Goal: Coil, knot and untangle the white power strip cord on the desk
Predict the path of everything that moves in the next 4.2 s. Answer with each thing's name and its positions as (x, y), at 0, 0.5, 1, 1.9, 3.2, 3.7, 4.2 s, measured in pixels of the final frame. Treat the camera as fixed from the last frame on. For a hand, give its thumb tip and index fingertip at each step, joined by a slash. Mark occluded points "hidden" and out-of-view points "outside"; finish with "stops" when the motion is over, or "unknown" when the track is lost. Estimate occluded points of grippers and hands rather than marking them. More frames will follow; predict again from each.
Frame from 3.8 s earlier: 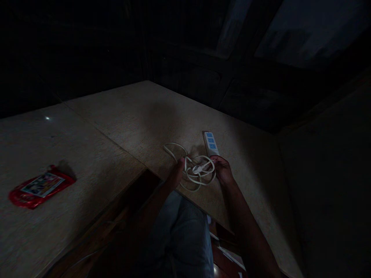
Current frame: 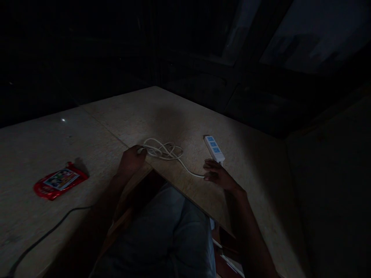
white power strip with cord: (214, 148) (220, 143) (233, 150) (222, 144) (221, 144) (219, 144) (213, 140)
left hand: (145, 150)/(146, 150) (113, 146)/(113, 149) unknown
right hand: (204, 178)/(203, 171) (233, 160)/(232, 161) (268, 163)/(266, 167) (214, 163)/(212, 164) (208, 162)/(206, 162) (208, 160)/(209, 154) (169, 154)/(173, 134)

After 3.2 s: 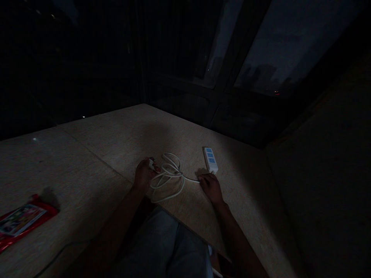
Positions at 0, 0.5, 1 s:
white power strip with cord: (210, 160) (208, 159) (202, 157)
left hand: (151, 157)/(153, 159) (162, 151)/(158, 148) (166, 149)/(166, 143)
right hand: (200, 178)/(197, 178) (200, 176)/(200, 170) (159, 174)/(163, 152)

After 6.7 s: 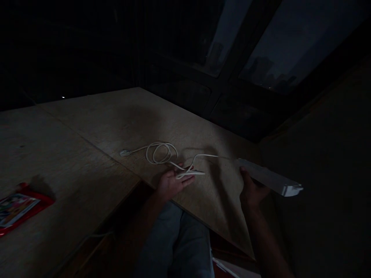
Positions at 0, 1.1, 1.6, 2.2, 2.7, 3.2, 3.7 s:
white power strip with cord: (268, 178) (263, 187) (265, 148) (211, 129) (193, 157) (193, 152) (190, 153)
left hand: (177, 172)/(183, 166) (173, 143)/(170, 143) (182, 152)/(176, 147) (182, 154)/(178, 148) (183, 154)/(183, 151) (188, 155)/(192, 158) (191, 147)/(190, 153)
right hand: (243, 168)/(260, 167) (237, 189)/(253, 166) (243, 161)/(249, 148) (210, 129)/(208, 129) (190, 151)/(190, 155) (194, 148)/(192, 151) (194, 145)/(190, 152)

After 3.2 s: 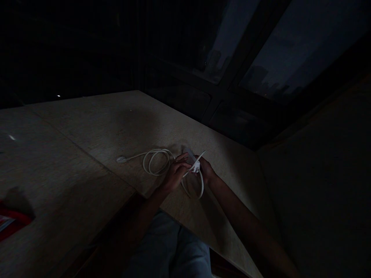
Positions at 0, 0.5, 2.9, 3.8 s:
white power strip with cord: (193, 161) (190, 162) (119, 151) (138, 150)
left hand: (188, 165)/(192, 168) (192, 156)/(190, 161) unknown
right hand: (194, 156)/(192, 160) (195, 154)/(190, 161) (236, 183)/(235, 183) (240, 192)/(240, 183)

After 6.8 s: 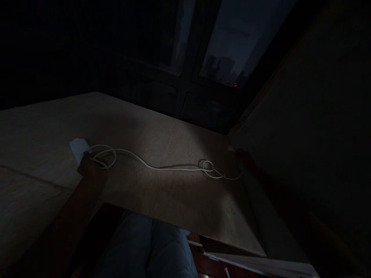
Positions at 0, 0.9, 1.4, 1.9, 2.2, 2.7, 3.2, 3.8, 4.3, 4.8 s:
white power strip with cord: (81, 151) (78, 155) (81, 155) (81, 155) (80, 158) (79, 156) (92, 163) (95, 163) stops
right hand: (234, 153)/(234, 156) (202, 190)/(202, 183) (202, 188)/(198, 182) (208, 183)/(203, 176) (210, 179)/(204, 173) (224, 174)/(220, 167) (189, 185)/(180, 179) (178, 186)/(175, 173) (196, 181)/(196, 175) (199, 176)/(197, 173)

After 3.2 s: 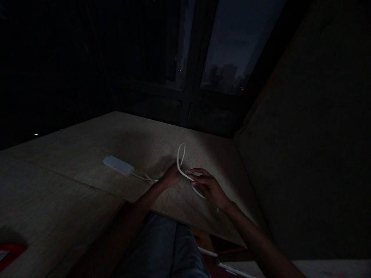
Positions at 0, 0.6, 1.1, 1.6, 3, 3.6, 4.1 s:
left hand: (186, 171)/(185, 172) (173, 161)/(179, 162) (166, 158)/(170, 163) (174, 160)/(178, 166) (167, 162)/(165, 167) (159, 163)/(160, 164) (174, 171)/(176, 173)
right hand: (193, 182)/(186, 177) (185, 185)/(182, 175) (202, 182)/(203, 177) (203, 176)/(203, 174) (229, 146)/(233, 145) (260, 154)/(263, 152) (221, 148)/(219, 149)

